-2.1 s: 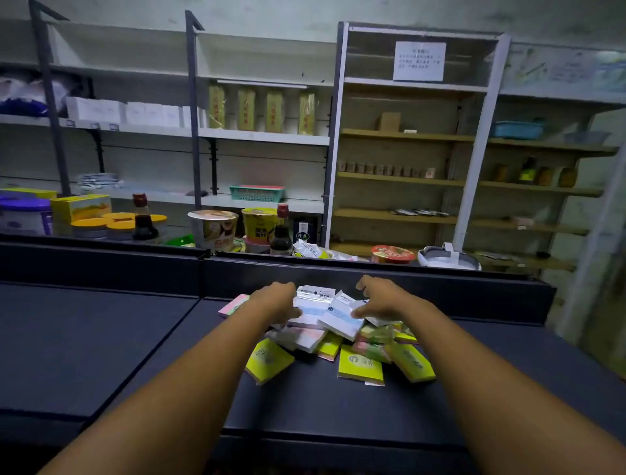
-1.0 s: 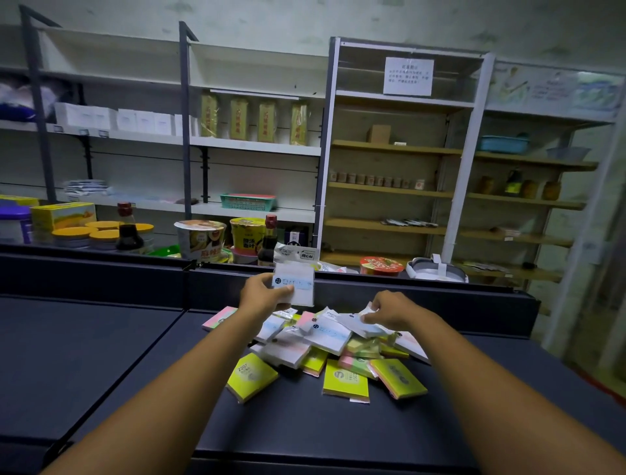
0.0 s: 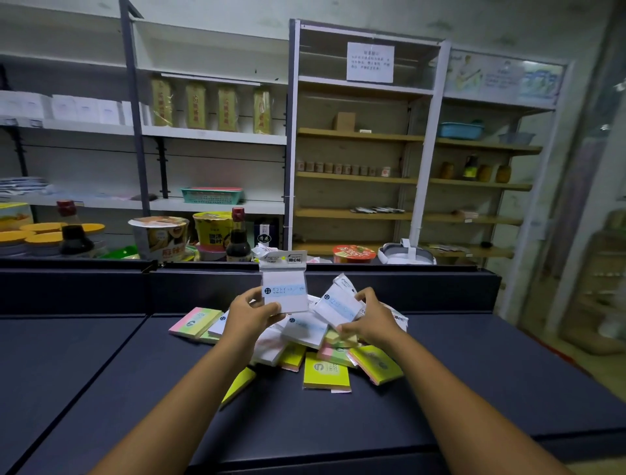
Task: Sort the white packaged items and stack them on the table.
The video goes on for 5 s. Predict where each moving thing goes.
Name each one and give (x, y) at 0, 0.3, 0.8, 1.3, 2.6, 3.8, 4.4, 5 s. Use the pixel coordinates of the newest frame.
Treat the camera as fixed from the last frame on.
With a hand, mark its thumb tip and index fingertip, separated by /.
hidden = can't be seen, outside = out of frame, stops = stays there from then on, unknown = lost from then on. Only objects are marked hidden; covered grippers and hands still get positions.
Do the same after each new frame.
white sticky-note pack with blue stripe: (284, 283) (272, 284) (184, 306) outside outside outside outside outside
white sticky-note pack with blue stripe: (338, 304) (343, 294) (283, 306) outside outside outside outside outside
left hand: (278, 307)/(274, 293) (264, 310)/(253, 293) (164, 346)/(146, 313) outside outside outside outside outside
right hand: (339, 330)/(354, 303) (345, 319)/(351, 282) (307, 328)/(306, 275) (78, 378)/(67, 301) outside outside outside outside

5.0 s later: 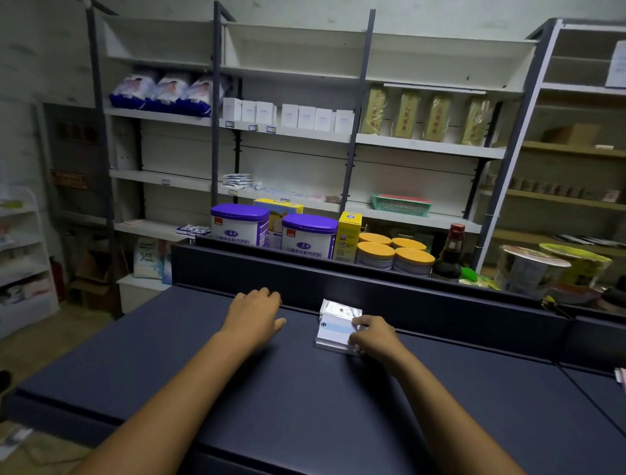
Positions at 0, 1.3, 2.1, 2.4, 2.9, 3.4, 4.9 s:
white sticky-note pack with blue stripe: (337, 325) (354, 336) stops
left hand: (286, 313)/(279, 295) outside outside outside outside outside outside
right hand: (355, 344)/(353, 332) outside outside outside outside outside outside

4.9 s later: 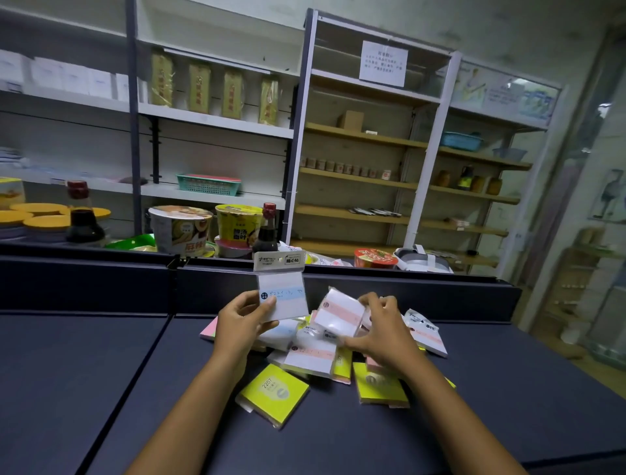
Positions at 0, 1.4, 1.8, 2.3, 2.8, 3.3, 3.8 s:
white sticky-note pack with blue stripe: (281, 287) outside outside outside outside outside outside
white sticky-note pack with pink stripe: (339, 314) (114, 368) outside outside outside outside outside
left hand: (273, 298)/(271, 294) outside unknown
right hand: (336, 341)/(355, 303) (107, 467)/(126, 355) outside outside outside outside outside

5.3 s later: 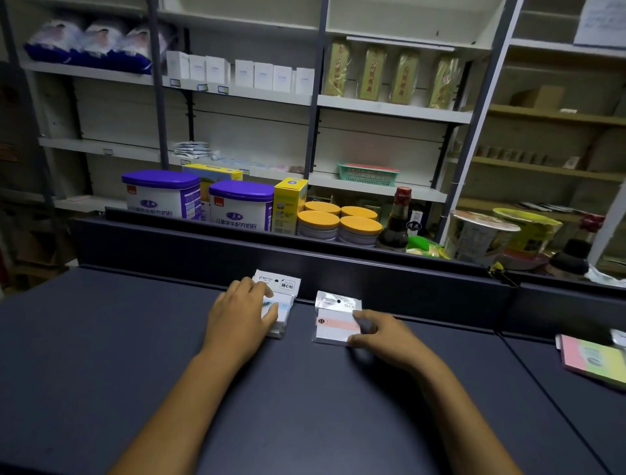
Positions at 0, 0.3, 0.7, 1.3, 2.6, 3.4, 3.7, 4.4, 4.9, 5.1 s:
left hand: (274, 297)/(270, 289) (277, 300)/(273, 292) (357, 312)/(353, 298) outside outside outside outside outside outside outside
right hand: (348, 338)/(347, 322) (353, 336)/(354, 318) (447, 356)/(445, 332) outside outside outside outside outside outside outside

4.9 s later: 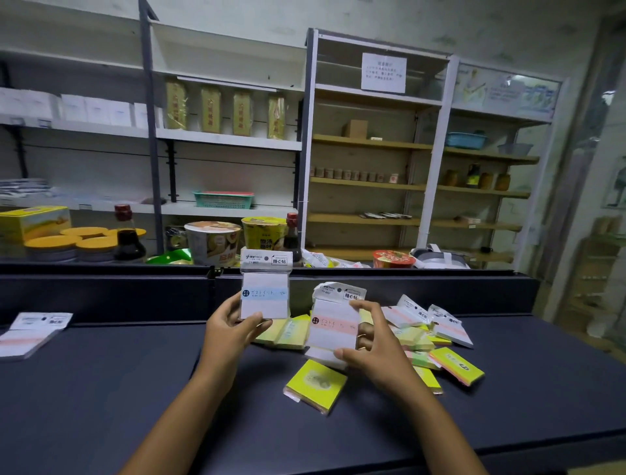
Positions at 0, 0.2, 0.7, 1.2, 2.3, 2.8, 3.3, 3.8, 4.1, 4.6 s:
white sticky-note pack with blue stripe: (265, 285) (224, 290) outside outside outside outside outside outside stops
white sticky-note pack with pink stripe: (335, 319) (300, 314) (125, 353) outside outside outside outside outside outside outside
left hand: (259, 314)/(254, 295) (218, 322)/(208, 296) outside outside outside outside outside outside outside outside
right hand: (339, 355)/(349, 308) (304, 352)/(316, 298) (147, 398)/(161, 324) outside outside outside outside outside/(11, 292) (4, 342)/(27, 307) (7, 345)/(33, 320)

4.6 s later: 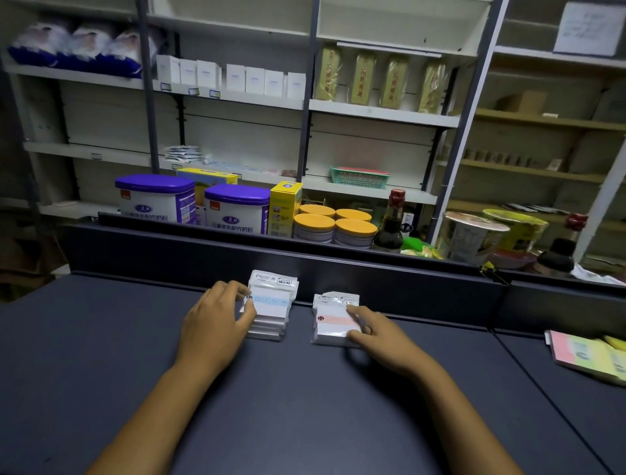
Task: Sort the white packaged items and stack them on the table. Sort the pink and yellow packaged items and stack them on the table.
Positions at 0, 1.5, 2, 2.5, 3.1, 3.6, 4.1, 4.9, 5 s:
white sticky-note pack with pink stripe: (336, 317) (360, 317) stops
left hand: (248, 300)/(248, 296) outside outside outside outside outside outside outside outside
right hand: (348, 330)/(347, 304) outside outside outside outside outside outside outside outside

